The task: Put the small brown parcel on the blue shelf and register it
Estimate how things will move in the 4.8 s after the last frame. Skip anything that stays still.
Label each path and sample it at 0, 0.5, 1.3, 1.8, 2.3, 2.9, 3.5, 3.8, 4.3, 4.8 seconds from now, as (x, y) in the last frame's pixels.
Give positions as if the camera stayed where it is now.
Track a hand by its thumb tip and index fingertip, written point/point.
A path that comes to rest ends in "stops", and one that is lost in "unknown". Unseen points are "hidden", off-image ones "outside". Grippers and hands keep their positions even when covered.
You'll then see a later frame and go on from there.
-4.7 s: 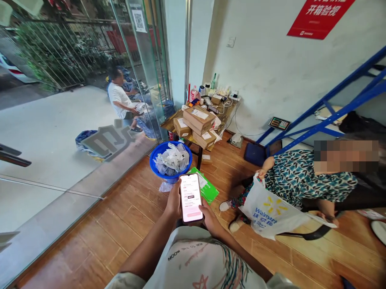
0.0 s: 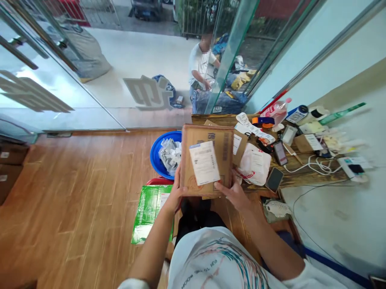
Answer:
wide flat cardboard box: (207, 161) (156, 209) (156, 209) (155, 193) stops
small brown parcel with white label: hidden (209, 138) (209, 138) (209, 138) (209, 136) (161, 177) (147, 216) (150, 215) stops
brown parcel with white label: (239, 146) (239, 146) (239, 146) (239, 146) (239, 146) (239, 146) (239, 146) (239, 146) (230, 145) (229, 143)
left hand: (181, 189)/(176, 168) (136, 234)/(135, 222) (144, 230)/(143, 218) (180, 191)/(174, 178) (220, 144)/(207, 128) (175, 188)/(142, 183) (152, 231)/(118, 236) (158, 229)/(126, 233) (212, 153)/(205, 147) (227, 144)/(219, 142)
right hand: (215, 183)/(221, 166) (160, 229)/(165, 209) (160, 232)/(163, 216) (230, 183)/(229, 186) (243, 156)/(246, 152) (175, 179)/(175, 165) (149, 221)/(148, 205) (155, 220)/(157, 204) (236, 152)/(246, 147) (237, 148)/(248, 141)

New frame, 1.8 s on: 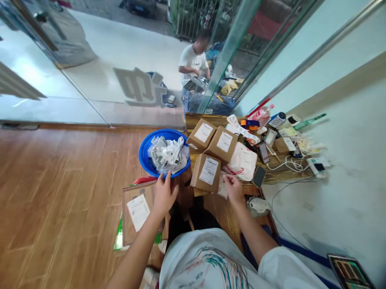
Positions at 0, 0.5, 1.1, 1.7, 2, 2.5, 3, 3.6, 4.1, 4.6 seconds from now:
small brown parcel with white label: (202, 134) (202, 134) (155, 172) (137, 215) (140, 214) (143, 212) stops
brown parcel with white label: (223, 144) (223, 144) (223, 144) (223, 144) (223, 144) (222, 143) (220, 142) (207, 137) stops
small brown parcel with white label: (206, 173) (206, 173) (206, 173) (206, 173) (206, 173) (206, 173) (206, 173) (206, 173) (212, 169) (215, 167)
left hand: (176, 185)/(170, 172) (214, 140)/(202, 124) (173, 180)/(139, 173) (145, 229)/(106, 236) (152, 227)/(115, 232) (208, 148)/(201, 142) (221, 141)/(212, 139) (209, 139)/(202, 139) unknown
right hand: (224, 176)/(223, 180) (236, 152)/(238, 148) (173, 172)/(172, 159) (141, 217)/(141, 201) (148, 217)/(149, 201) (230, 148)/(238, 144) (230, 145)/(240, 139) (219, 140)/(226, 131) (225, 170)/(229, 162) (223, 174)/(224, 164)

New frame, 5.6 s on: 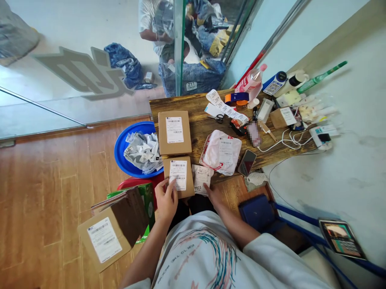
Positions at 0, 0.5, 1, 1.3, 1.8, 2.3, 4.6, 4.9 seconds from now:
smartphone in a yellowish case: (247, 163) (247, 163) (247, 163) (247, 163) (247, 163) (247, 163) hidden (250, 195)
small brown parcel with white label: (179, 176) (172, 161) stops
small white mailer marked 7023: (202, 179) (202, 188) (189, 186) (185, 185) (180, 179) stops
white mailer bag with red print: (221, 152) (221, 152) (221, 152) (221, 152) (221, 152) (220, 152) (200, 141) (200, 141)
left hand: (174, 189)/(176, 179) (194, 195)/(191, 186) (188, 195)/(185, 194) (185, 191)/(178, 189) (186, 178)/(168, 170) (222, 162)/(221, 151) (269, 250)/(264, 250) (259, 261)/(251, 253)
right hand: (205, 183)/(205, 184) (213, 199)/(211, 192) (199, 201)/(199, 192) (192, 198)/(193, 190) (230, 169)/(239, 164) (236, 157)/(239, 153) unknown

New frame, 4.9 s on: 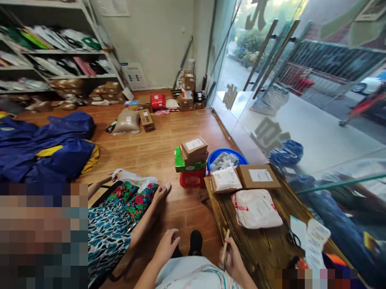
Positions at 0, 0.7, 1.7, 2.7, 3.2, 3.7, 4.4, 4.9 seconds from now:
smartphone in a yellowish case: (225, 249) (183, 161) (183, 135) (134, 106) (114, 94) (105, 84) (66, 80) (64, 86)
left hand: (178, 239)/(179, 235) (162, 179)/(165, 177) (158, 136)/(160, 139) unknown
right hand: (220, 227)/(220, 238) (179, 156)/(175, 155) (177, 129)/(181, 130) unknown

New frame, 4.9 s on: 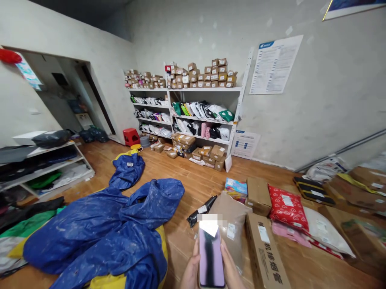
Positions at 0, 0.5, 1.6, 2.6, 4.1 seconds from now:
smartphone in a yellowish case: (210, 253) (194, 179) (180, 155) (161, 174) hidden
right hand: (223, 246)/(216, 235) (198, 173)/(197, 170) (185, 148)/(184, 149) (164, 175)/(160, 172) unknown

